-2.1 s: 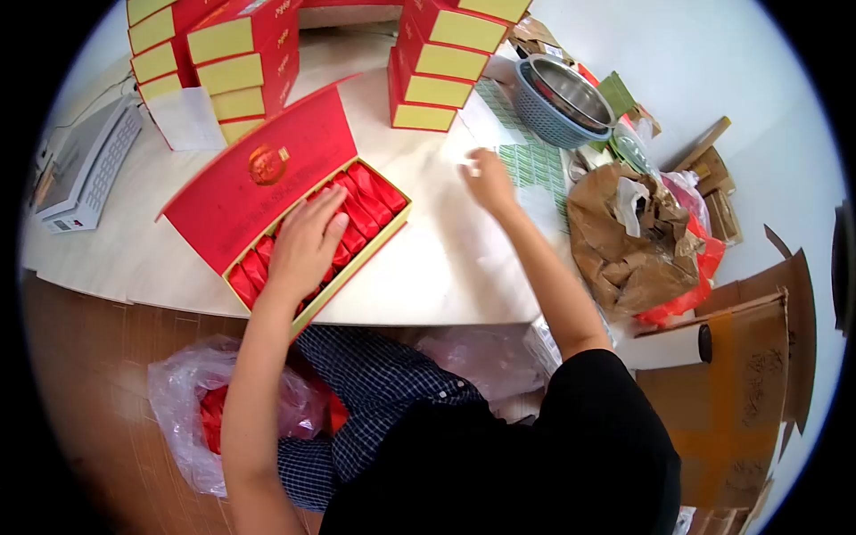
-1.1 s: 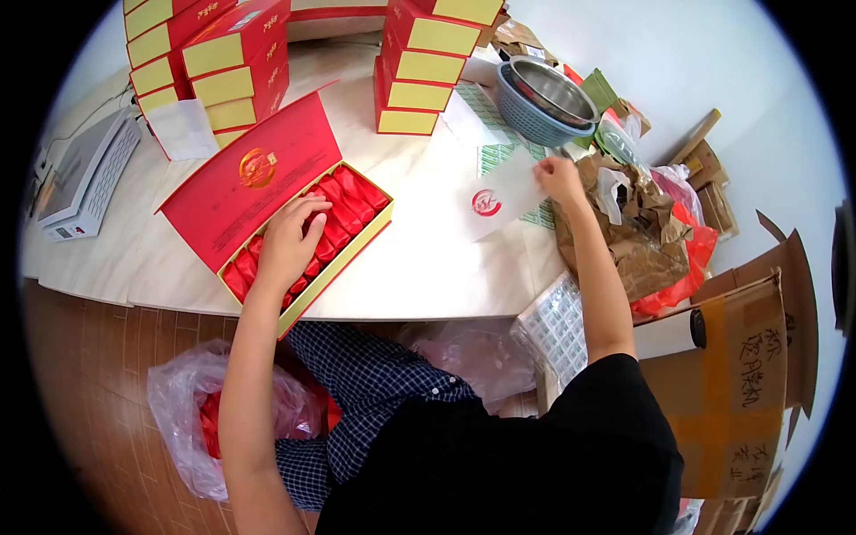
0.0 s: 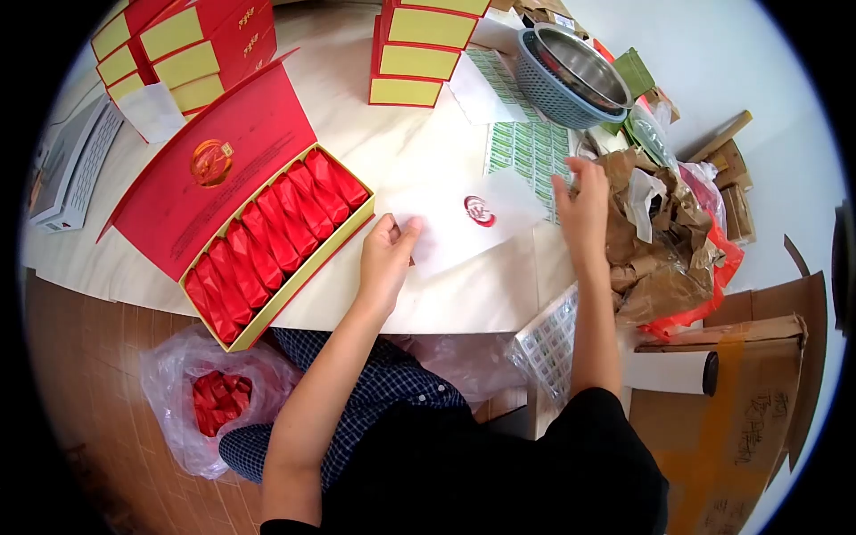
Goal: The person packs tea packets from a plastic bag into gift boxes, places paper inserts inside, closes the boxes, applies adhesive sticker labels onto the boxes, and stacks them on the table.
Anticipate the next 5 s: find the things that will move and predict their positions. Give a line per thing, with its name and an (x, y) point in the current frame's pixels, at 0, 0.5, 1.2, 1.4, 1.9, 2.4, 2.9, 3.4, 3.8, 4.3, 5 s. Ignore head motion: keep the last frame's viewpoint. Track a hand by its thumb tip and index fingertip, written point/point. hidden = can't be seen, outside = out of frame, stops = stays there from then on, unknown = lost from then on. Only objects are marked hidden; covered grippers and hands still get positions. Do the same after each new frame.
translucent paper insert with red logo: (468, 217) (438, 217) (439, 212) (439, 209) (496, 151) (255, 249) (256, 243) (262, 241) (258, 242) (260, 242) (252, 245)
left hand: (417, 217)/(421, 225) (429, 206)/(432, 213) (434, 218)/(397, 187) (440, 229)/(403, 183) (394, 259)/(373, 225) (192, 286)/(180, 270) (186, 285)/(175, 272) (184, 286)/(173, 274) (182, 282)/(171, 274) (179, 280)/(159, 276) (151, 256)/(134, 242)
right hand: (556, 176)/(568, 165) (440, 206)/(444, 217) (452, 210)/(468, 202) (440, 233)/(457, 223) (450, 212)/(425, 195) (257, 323)/(221, 307) (275, 285)/(258, 265) (332, 173)/(327, 159) (329, 169)/(326, 152) (334, 163)/(328, 144) (293, 201)/(295, 188)

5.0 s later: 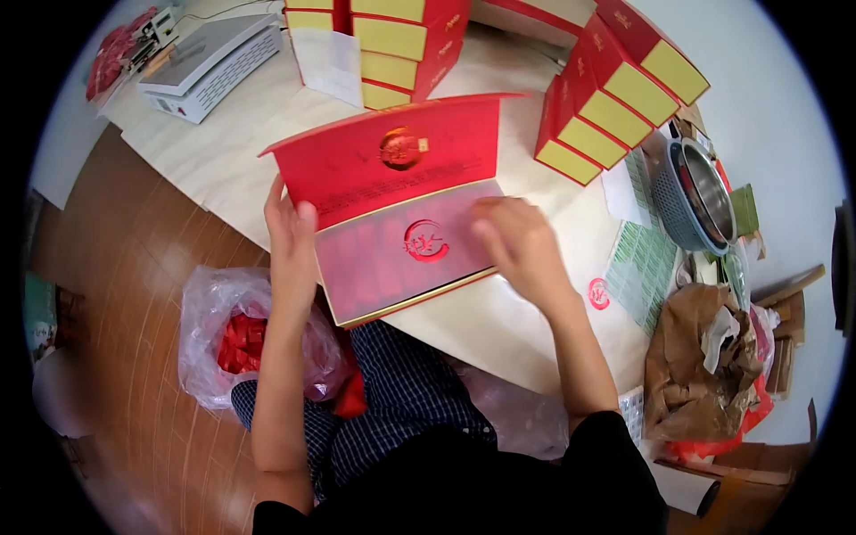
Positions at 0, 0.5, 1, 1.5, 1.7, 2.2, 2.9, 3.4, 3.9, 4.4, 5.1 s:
red gift box with yellow ends: (408, 225) (419, 254) stops
white sheet with a few QR stickers: (328, 64) (328, 64) (328, 64) (328, 64) (321, 64) (303, 117) (283, 207) (260, 190) (256, 184) (254, 202) (254, 208)
left hand: (308, 201)/(282, 174) (419, 287)/(397, 228) (404, 308)/(411, 233) (319, 389)/(328, 354) (140, 529)/outside (134, 472)/(138, 435) (230, 217)/(241, 205) (232, 217)/(254, 194) (236, 206)/(256, 186) (230, 209)/(254, 183) (246, 197)/(254, 184)
right hand: (479, 228)/(482, 217) (513, 200)/(485, 185) (466, 288)/(448, 210) (381, 95)/(390, 81) (332, 59)/(341, 30) (306, 102)/(304, 102) (301, 144)/(304, 136) (271, 175)/(277, 152) (263, 185)/(263, 160) (264, 184)/(268, 174) (268, 188)/(273, 178)

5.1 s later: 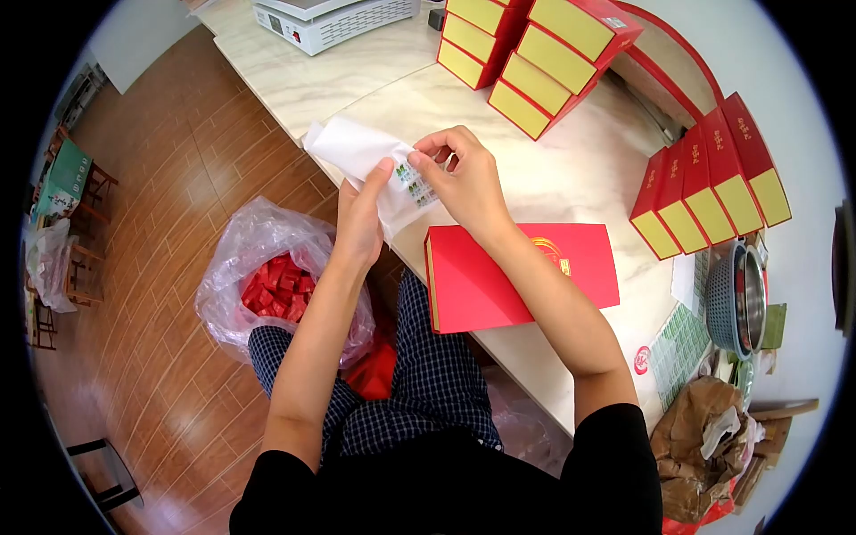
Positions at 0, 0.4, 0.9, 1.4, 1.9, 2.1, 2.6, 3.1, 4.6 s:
red gift box with yellow ends: (522, 276) (522, 276) (522, 276) (521, 291) (516, 293) (516, 294) (517, 296) (518, 295) (521, 281)
white sheet with a few QR stickers: (379, 170) (381, 168) (420, 168) stops
white QR code sticker: hidden (426, 158) (484, 165) (477, 253) (449, 267) stops
left hand: (386, 159)/(390, 146) (377, 146)/(383, 140) (386, 163)/(352, 149) (448, 261)/(452, 243) (416, 260)/(447, 252) (417, 260)/(447, 251) (418, 262)/(447, 253) (439, 275)/(446, 252) (426, 246)/(449, 250)
right hand: (413, 160)/(420, 151) (417, 161)/(419, 153) (499, 160)/(498, 159) (493, 241)/(500, 210) (464, 255)/(467, 222) (464, 256)/(466, 223) (464, 259)/(466, 223) (463, 262)/(463, 224) (451, 362)/(467, 313)

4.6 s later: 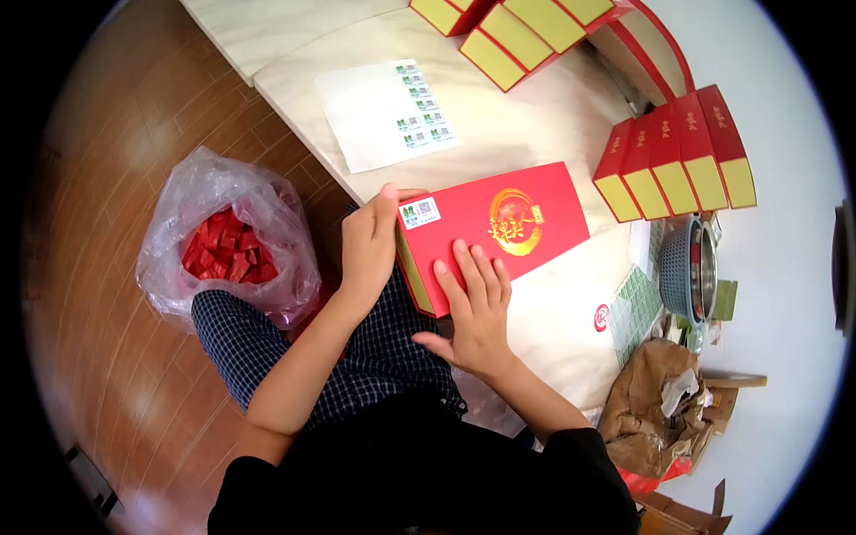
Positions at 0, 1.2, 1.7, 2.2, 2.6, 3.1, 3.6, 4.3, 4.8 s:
red gift box with yellow ends: (490, 233) (535, 208) (534, 202) (531, 200) (530, 201) (528, 201) stops
left hand: (397, 189)/(419, 196) (461, 267)/(471, 222) (468, 263)/(466, 219) stops
right hand: (423, 319)/(442, 265) (648, 259)/(652, 265) (649, 256)/(651, 264) (649, 251)/(654, 267) (639, 256)/(646, 266) (642, 266)/(647, 268) stops

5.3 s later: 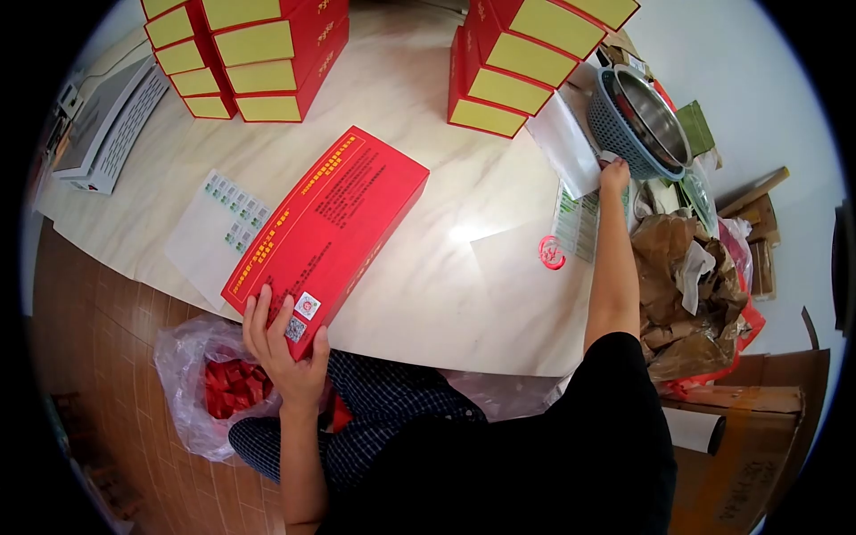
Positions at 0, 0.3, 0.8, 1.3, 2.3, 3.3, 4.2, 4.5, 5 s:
red gift box with yellow ends: (329, 237) (317, 239) (277, 263) (277, 263) (292, 258) (297, 250) (307, 244) (304, 252) (294, 268)
green and white label sticker: (607, 158) (576, 126) (258, 351) (254, 347) (300, 291) (297, 290) (309, 281) (301, 295) (301, 295)
left hand: (321, 327)/(287, 298) (299, 334)/(281, 305) (265, 346)/(286, 336) (276, 335)/(281, 317) (293, 337)/(296, 315) (321, 337)/(313, 299) (340, 343)/(311, 291) (383, 311)/(355, 252) (225, 304)/(214, 273)
right hand: (618, 155)/(613, 159) (577, 135)/(576, 126) (293, 341)/(260, 317) (302, 360)/(260, 321) (320, 269)/(323, 264) (321, 268)/(322, 263) (327, 234)/(335, 220) (358, 174)/(370, 174) (414, 231)/(417, 214)

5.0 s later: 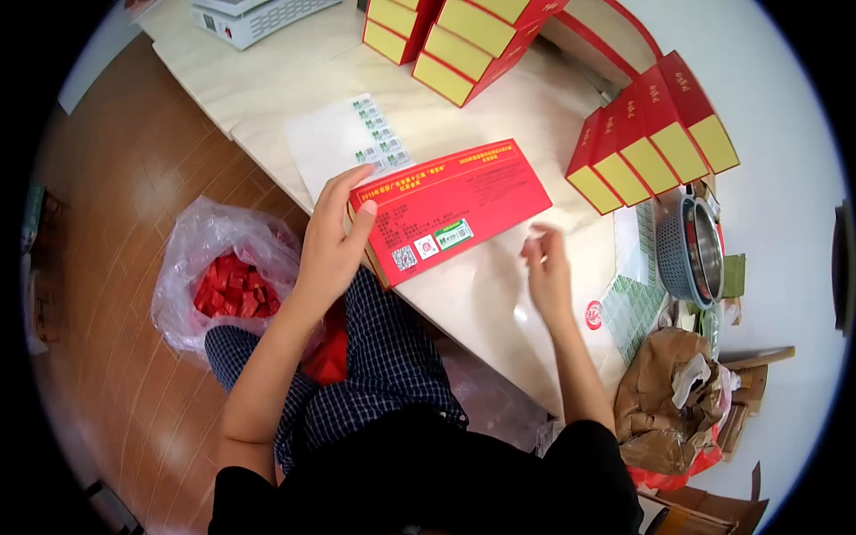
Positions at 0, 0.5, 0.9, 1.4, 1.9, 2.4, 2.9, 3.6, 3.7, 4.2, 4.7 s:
red gift box with yellow ends: (449, 210) (494, 238) (598, 110) outside outside outside outside hidden hidden hidden hidden
red gift box with yellow ends: (700, 112) (700, 112) (700, 112) (700, 112) (700, 112) (701, 111) (684, 110) (462, 254) (469, 254) (459, 236) (462, 258)
plastic-wrapped pack of sticker sheets: hidden (590, 512) (590, 512) (590, 512) (590, 512) (590, 512) (590, 512) (590, 512) (590, 512) (589, 475) (587, 474)
left hand: (369, 200)/(370, 170) (432, 292)/(432, 261) (430, 278)/(439, 240) (425, 274)/(435, 239) (426, 276)/(435, 241) (426, 273)/(436, 241) (424, 278)/(431, 243) (375, 258)/(355, 215) (378, 257)/(361, 224) (360, 258)/(343, 218) (353, 264)/(345, 221)
right hand: (528, 241)/(533, 229) (517, 307)/(511, 283) (647, 219)/(627, 171) outside outside (698, 94)/(703, 131) (699, 150)/(720, 144) (509, 340)/(531, 274) (526, 330)/(554, 287) (566, 491)/(593, 493) (548, 444)/(576, 439)

